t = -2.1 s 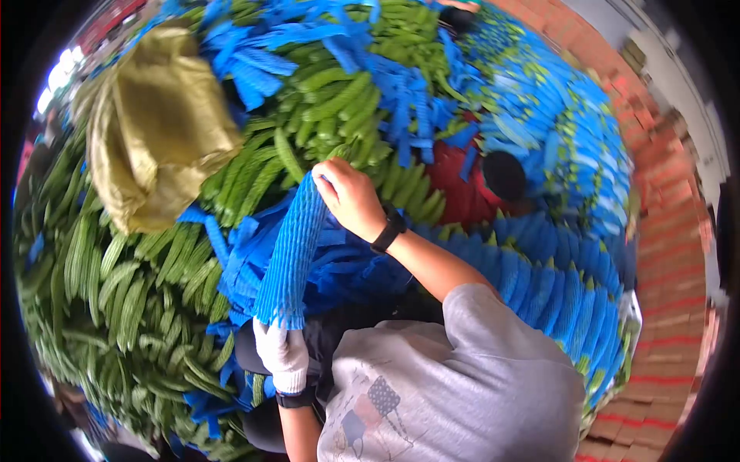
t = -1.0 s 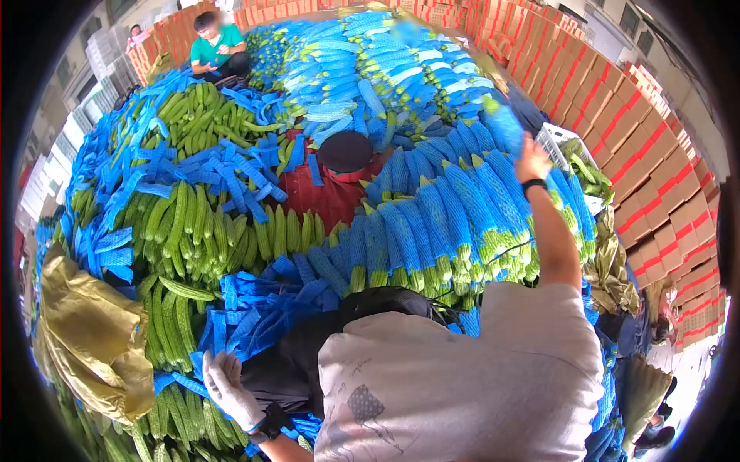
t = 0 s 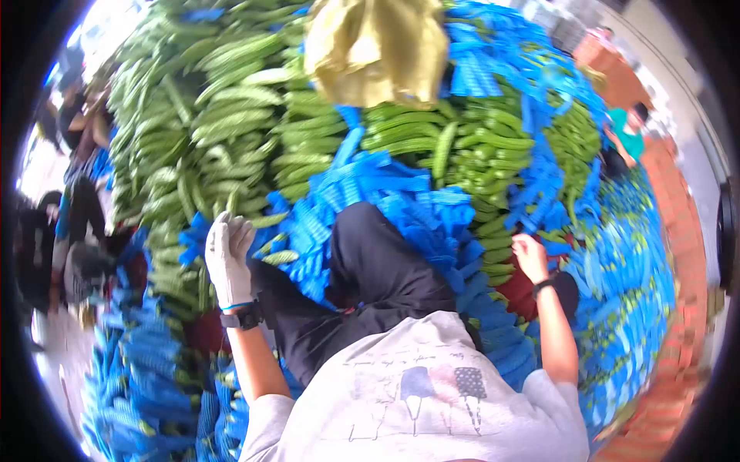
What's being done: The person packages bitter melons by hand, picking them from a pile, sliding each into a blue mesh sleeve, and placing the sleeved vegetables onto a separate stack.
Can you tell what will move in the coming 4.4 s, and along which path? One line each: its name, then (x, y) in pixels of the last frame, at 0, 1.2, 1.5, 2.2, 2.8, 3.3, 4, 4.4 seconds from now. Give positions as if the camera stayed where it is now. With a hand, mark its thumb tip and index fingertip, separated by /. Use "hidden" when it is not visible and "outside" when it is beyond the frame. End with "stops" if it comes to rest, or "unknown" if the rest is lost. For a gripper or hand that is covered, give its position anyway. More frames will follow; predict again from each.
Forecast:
blue mesh sleeve: hidden (280, 172) (237, 183) (235, 215) (227, 233) (226, 215) (224, 208) (258, 214)
green bitter melon: hidden hidden hidden hidden hidden hidden (304, 81) (307, 122)
left hand: (219, 228)/(226, 215) (275, 190)/(263, 170) (261, 212)/(248, 187) (269, 235)/(258, 219) (250, 239)/(246, 234) (204, 199)/(231, 184) (230, 179)/(217, 179) (270, 180)/(275, 169)
right hand: (517, 247)/(516, 242) (273, 206)/(271, 188) (272, 221)/(260, 198) (231, 211)/(235, 206) (252, 237)/(239, 221) (271, 147)/(269, 142) (313, 96)/(320, 81) (323, 63)/(310, 76)

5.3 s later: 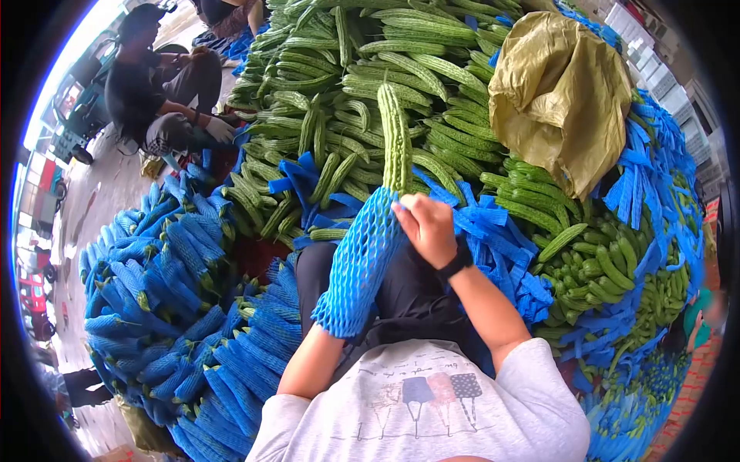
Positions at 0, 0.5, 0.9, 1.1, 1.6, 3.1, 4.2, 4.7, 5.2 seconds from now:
blue mesh sleeve: (361, 261) (385, 193) (391, 206) (360, 234) (229, 279) hidden hidden hidden hidden
green bitter melon: (397, 162) (390, 180) (395, 195) (362, 230) (233, 275) hidden hidden hidden hidden
blue mesh sleeve: hidden hidden hidden hidden hidden hidden (349, 196) (308, 254) (383, 230)
left hand: (374, 248)/(376, 228) (362, 266)/(367, 239) (363, 268)/(366, 248) (333, 285)/(333, 260) (237, 289)/(233, 269) (284, 293)/(270, 292) (360, 240)/(344, 207) (352, 265)/(349, 221) (356, 266)/(353, 229)
right hand: (396, 205)/(404, 201) (422, 146)/(431, 141) (425, 139)/(431, 124) (388, 217)/(375, 173) (275, 261)/(241, 243) (409, 242)/(411, 237) (367, 228)/(370, 209) (368, 252)/(358, 239) (406, 195)/(403, 191)

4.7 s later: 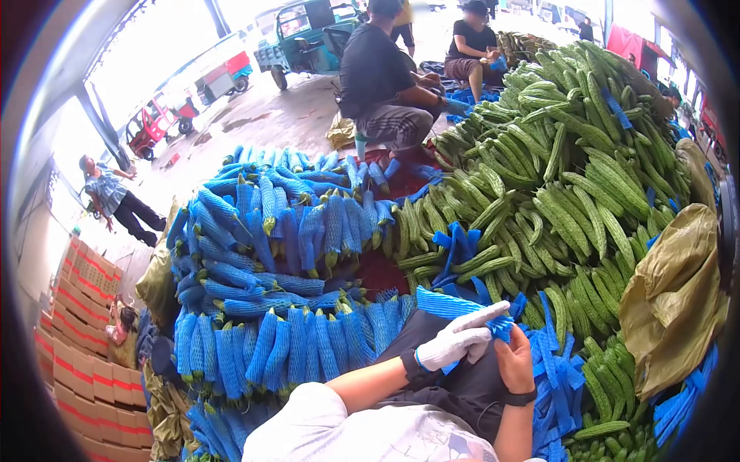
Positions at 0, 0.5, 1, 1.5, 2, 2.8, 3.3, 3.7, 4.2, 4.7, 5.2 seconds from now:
blue mesh sleeve: (460, 310) (518, 330) (506, 317) (501, 313) (470, 281) (503, 274) (502, 274) (502, 276) (474, 312) (456, 349) (449, 342)
green bitter melon: (560, 313) (560, 313) (560, 313) (560, 313) (560, 313) (560, 313) (556, 308) (572, 295) (542, 319) (513, 338) (487, 311)
left hand: (489, 338)/(505, 308) (488, 341)/(503, 315) (496, 352)/(510, 337) (474, 342)/(476, 338) (480, 313)/(484, 308) (506, 261)/(508, 257) (509, 247)/(507, 248) (520, 259)/(514, 255) (500, 318)/(510, 288) (493, 350)/(500, 311) (487, 336)/(492, 316)
right hand: (499, 338)/(497, 325) (545, 316)/(545, 313) (510, 317)/(513, 318) (464, 340)/(466, 333) (472, 338)/(474, 330) (491, 316)/(496, 306) (555, 327)/(566, 323) (571, 315)/(582, 310) (565, 344)/(571, 329) (539, 353)/(543, 335) (483, 319)/(490, 312)

